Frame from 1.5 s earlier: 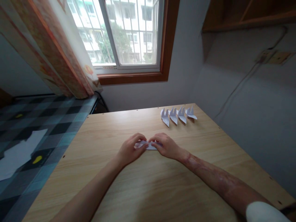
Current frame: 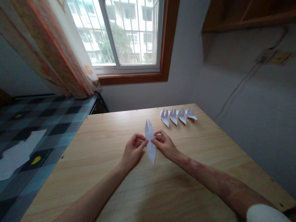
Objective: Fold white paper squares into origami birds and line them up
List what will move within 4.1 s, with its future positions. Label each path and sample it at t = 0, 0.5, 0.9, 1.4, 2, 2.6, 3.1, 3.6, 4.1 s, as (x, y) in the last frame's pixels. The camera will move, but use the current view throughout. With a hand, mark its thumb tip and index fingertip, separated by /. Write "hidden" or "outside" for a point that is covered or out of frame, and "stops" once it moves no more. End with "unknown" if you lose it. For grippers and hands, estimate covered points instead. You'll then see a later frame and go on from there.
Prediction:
white origami paper bird: (150, 141) (148, 141) (148, 140) (148, 142) (149, 143) (148, 140) (151, 136) (148, 133) (151, 137)
right hand: (151, 141)/(154, 136) (151, 145)/(150, 138) (153, 146)/(150, 138) (150, 148)/(149, 139) (151, 143)/(152, 134) (150, 144)/(148, 137) (154, 141)/(151, 140) (152, 144)/(147, 140) (157, 133)/(157, 128)

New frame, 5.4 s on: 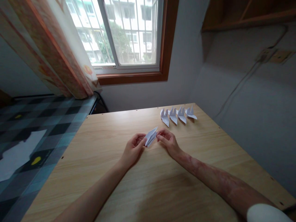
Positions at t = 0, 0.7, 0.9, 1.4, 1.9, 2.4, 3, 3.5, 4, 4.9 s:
right hand: (157, 136)/(158, 136) (157, 134)/(160, 133) (156, 135)/(158, 132) (157, 135)/(158, 132) (157, 135)/(158, 132) (155, 142)/(156, 143) (155, 142)/(155, 142) (156, 138)/(157, 131) (157, 134)/(157, 134) (151, 140)/(152, 137)

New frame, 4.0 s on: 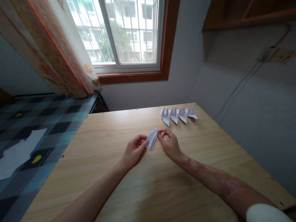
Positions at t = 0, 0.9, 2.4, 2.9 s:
right hand: (158, 133)/(157, 133) (152, 139)/(153, 137) (153, 141)/(156, 133) (153, 140)/(152, 139)

